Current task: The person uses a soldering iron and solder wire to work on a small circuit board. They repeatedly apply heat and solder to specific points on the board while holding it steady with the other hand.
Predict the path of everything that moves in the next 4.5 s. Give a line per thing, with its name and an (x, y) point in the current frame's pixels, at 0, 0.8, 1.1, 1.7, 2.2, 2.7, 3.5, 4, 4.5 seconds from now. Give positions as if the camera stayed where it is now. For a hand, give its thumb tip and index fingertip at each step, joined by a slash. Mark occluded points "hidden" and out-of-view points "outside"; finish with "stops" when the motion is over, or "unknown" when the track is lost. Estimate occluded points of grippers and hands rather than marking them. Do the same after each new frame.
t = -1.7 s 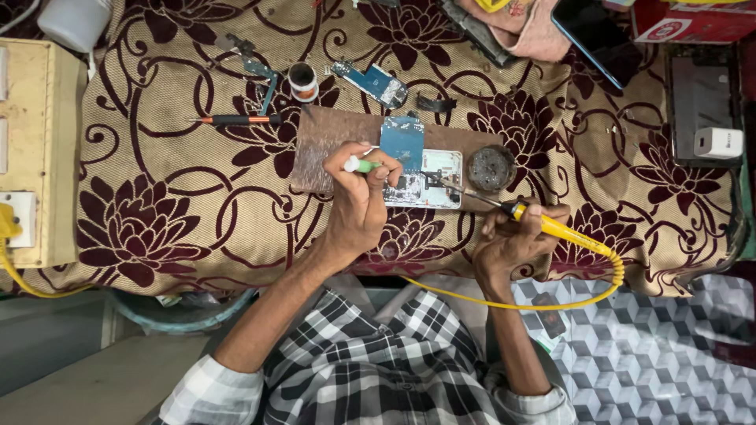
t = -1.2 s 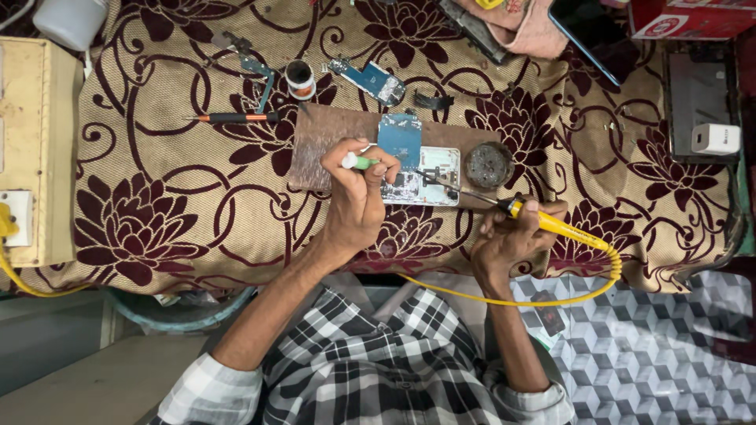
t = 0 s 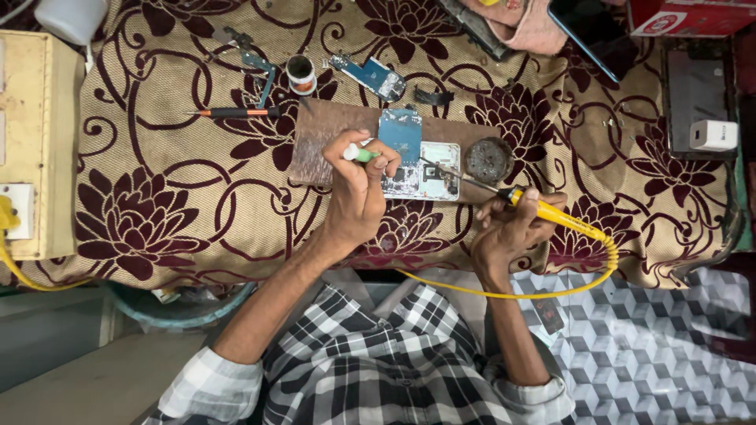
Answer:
yellow soldering iron: (523, 198) (520, 196) (521, 200) (520, 199) (523, 194) (519, 194) (511, 201) (499, 205) (506, 204)
green-handled precision screwdriver: (364, 155) (363, 155) (363, 154) (362, 152) (364, 152) (364, 153) (344, 147) stops
left hand: (380, 157)/(368, 141) (380, 155)/(370, 140) (380, 155)/(369, 139) (378, 152)/(369, 139) (380, 154)/(370, 139) (380, 150)/(371, 139) (358, 149)/(350, 129) stops
right hand: (535, 190)/(533, 200) (535, 190)/(532, 198) (532, 190)/(531, 200) (530, 190)/(533, 201) (535, 185)/(531, 201) (533, 184)/(531, 197) (530, 193)/(524, 201) (512, 199)/(517, 206) (523, 192)/(522, 204)

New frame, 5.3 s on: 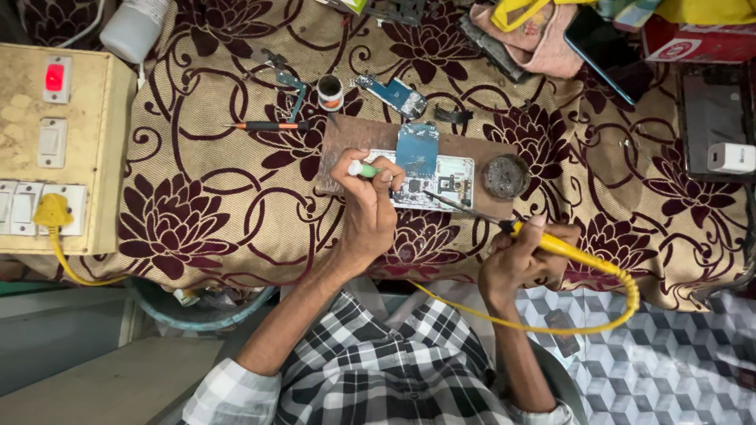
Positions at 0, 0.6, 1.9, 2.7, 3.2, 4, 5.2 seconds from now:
yellow soldering iron: (524, 231) (512, 221) (525, 207) (510, 180) (547, 215) (533, 204) (544, 224)
right hand: (541, 216)/(534, 228) (521, 206)/(526, 230) (537, 189)/(535, 208) (499, 161)/(511, 176) (566, 198)/(559, 214) (541, 185)/(542, 202) (565, 218)/(551, 225)

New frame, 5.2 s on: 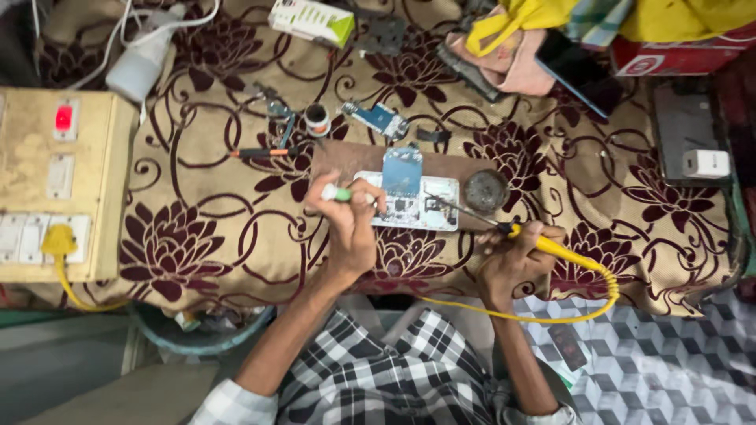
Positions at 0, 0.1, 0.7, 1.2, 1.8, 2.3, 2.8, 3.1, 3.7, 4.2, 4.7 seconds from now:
green-handled precision screwdriver: (343, 195) (341, 198) (355, 192) (371, 204) (366, 201) (367, 200) (365, 199) (363, 195) (360, 194) (367, 196) (355, 190)
left hand: (357, 194)/(348, 177) (358, 196)/(348, 181) (366, 191)/(361, 180) (385, 204)/(374, 197) (381, 201)/(373, 190) (382, 201)/(373, 191) (382, 199)/(369, 188) (379, 195)/(369, 186) (378, 194)/(366, 186) (386, 197)/(371, 188) (369, 190)/(362, 180)
right hand: (539, 225)/(529, 233) (539, 223)/(530, 232) (536, 223)/(530, 227) (531, 218)/(526, 223) (528, 217)/(521, 222) (529, 215)/(526, 219) (530, 215)/(527, 221) (529, 218)/(525, 223) (524, 221)/(527, 226) stops

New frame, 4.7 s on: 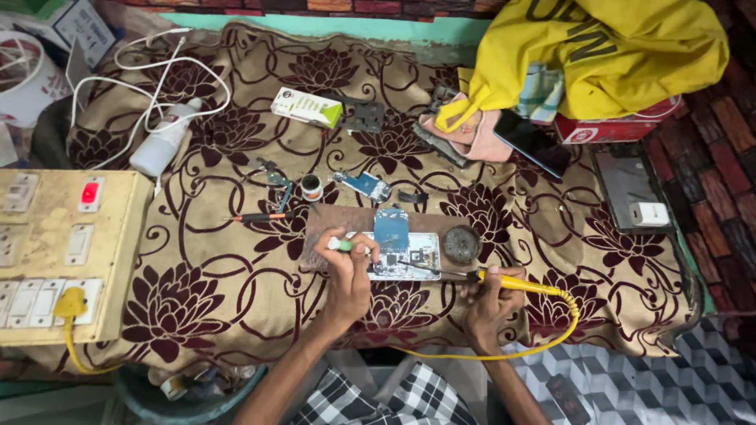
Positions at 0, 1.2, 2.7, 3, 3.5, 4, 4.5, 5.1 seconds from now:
yellow soldering iron: (487, 276) (486, 281) (453, 230) (469, 238) (489, 282) (483, 266) (472, 242) (486, 274)
right hand: (494, 267)/(495, 274) (495, 271)/(499, 278) (442, 211)/(460, 230) (465, 228)/(478, 226) (498, 276)/(507, 274) (491, 253)/(499, 258) (474, 223)/(472, 237) (495, 265)/(497, 272)

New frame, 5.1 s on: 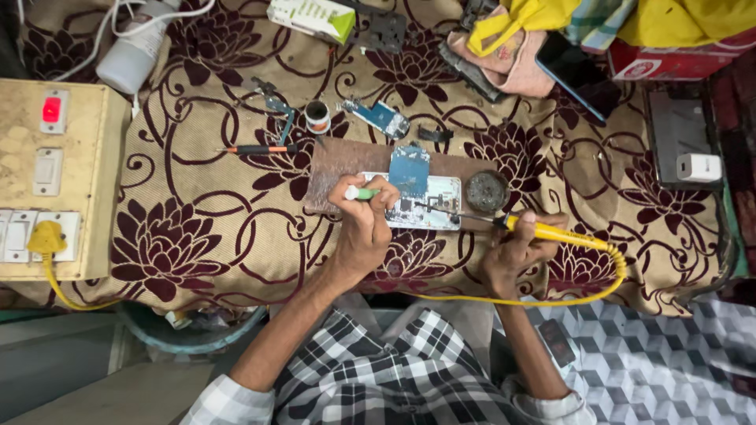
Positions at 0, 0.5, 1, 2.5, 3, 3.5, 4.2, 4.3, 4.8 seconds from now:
yellow soldering iron: (517, 223) (498, 166) (514, 195) (509, 208) (513, 208) (511, 226) (516, 221) (528, 217) (521, 226)
green-handled precision screwdriver: (364, 194) (369, 190) stops
right hand: (531, 214)/(530, 221) (498, 169)/(496, 164) (524, 180)/(524, 191) (511, 199)/(519, 202) (522, 198)/(525, 205) (524, 220)/(526, 224) (532, 214)/(531, 217) (541, 216)/(538, 216) (534, 218)/(531, 223)

